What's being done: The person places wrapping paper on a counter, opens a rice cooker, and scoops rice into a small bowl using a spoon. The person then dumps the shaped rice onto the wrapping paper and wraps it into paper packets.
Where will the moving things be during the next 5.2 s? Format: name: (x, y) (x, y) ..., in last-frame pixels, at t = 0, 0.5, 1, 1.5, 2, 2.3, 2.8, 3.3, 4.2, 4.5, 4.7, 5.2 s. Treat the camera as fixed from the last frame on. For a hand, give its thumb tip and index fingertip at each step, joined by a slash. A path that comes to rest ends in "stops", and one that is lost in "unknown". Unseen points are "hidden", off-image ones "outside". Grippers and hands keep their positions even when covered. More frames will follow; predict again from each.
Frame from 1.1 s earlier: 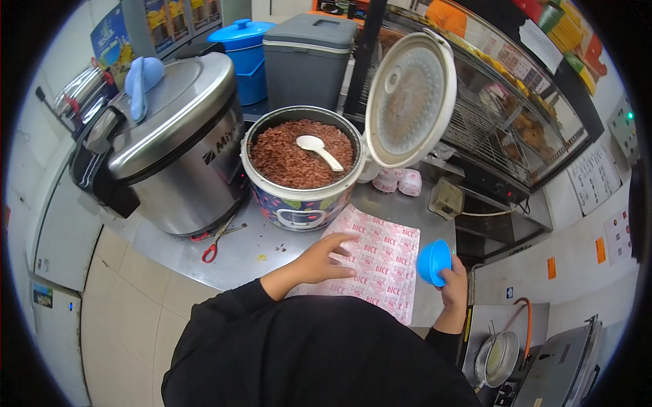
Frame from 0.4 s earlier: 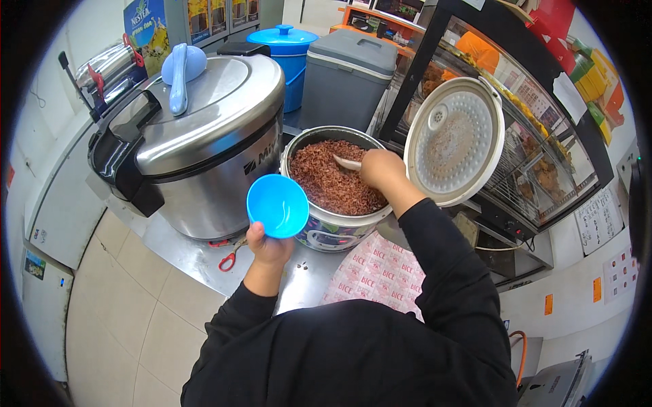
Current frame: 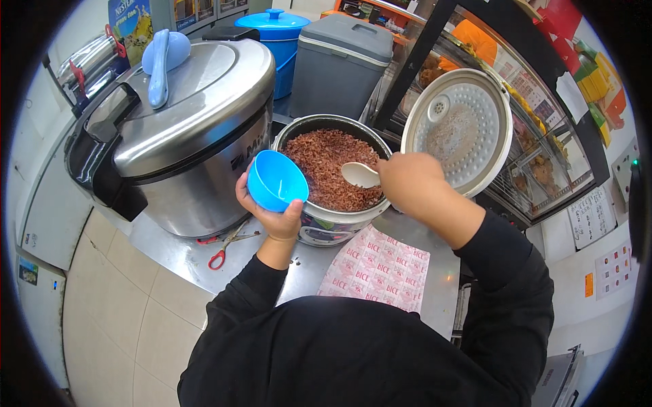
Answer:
small blue bowl: (277, 182) (285, 182) (280, 180) (305, 141) (329, 141) (301, 131) (273, 163) (276, 161) (275, 159) (280, 158) (296, 143) (334, 144)
white rice spoon: (365, 176) (340, 184) (347, 191) (366, 148) (365, 133) (343, 124) (342, 134) (343, 158) (332, 187) (340, 187) (358, 169) (354, 135)
left hand: (297, 199)/(243, 173) (314, 197)/(249, 178) (307, 191)/(245, 175) (324, 137)/(292, 117) (314, 114)/(329, 119) (296, 112)/(285, 107) (270, 173)/(240, 157) (273, 170)/(243, 153) (274, 164)/(243, 150) (287, 158)/(248, 144) (311, 143)/(273, 122) (330, 118)/(327, 115)
right hand: (391, 182)/(395, 184) (352, 192)/(360, 191) (347, 192)/(354, 193) (378, 156)/(384, 161) (394, 148)/(396, 150) (371, 136)/(377, 139) (364, 143)/(363, 144) (362, 169)/(361, 166) (350, 192)/(350, 188) (352, 186)/(355, 184) (371, 174)/(372, 174) (368, 172)/(372, 160)

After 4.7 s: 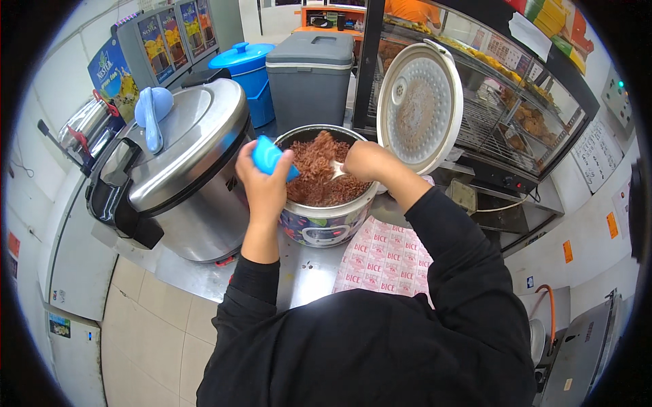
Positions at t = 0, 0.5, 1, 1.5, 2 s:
small blue bowl: (273, 159) (309, 152) (307, 141) (285, 142) (401, 236)
white rice spoon: (337, 168) (318, 138) (318, 137) (323, 147) (327, 171)
left hand: (284, 155)/(250, 146) (296, 130)/(297, 128) (294, 132)/(293, 118) (272, 143)/(275, 123) (379, 257)/(368, 227)
right hand: (350, 170)/(352, 170) (341, 167)/(343, 156) (344, 156)/(345, 155) (336, 153)/(344, 147) (429, 224)/(388, 223)

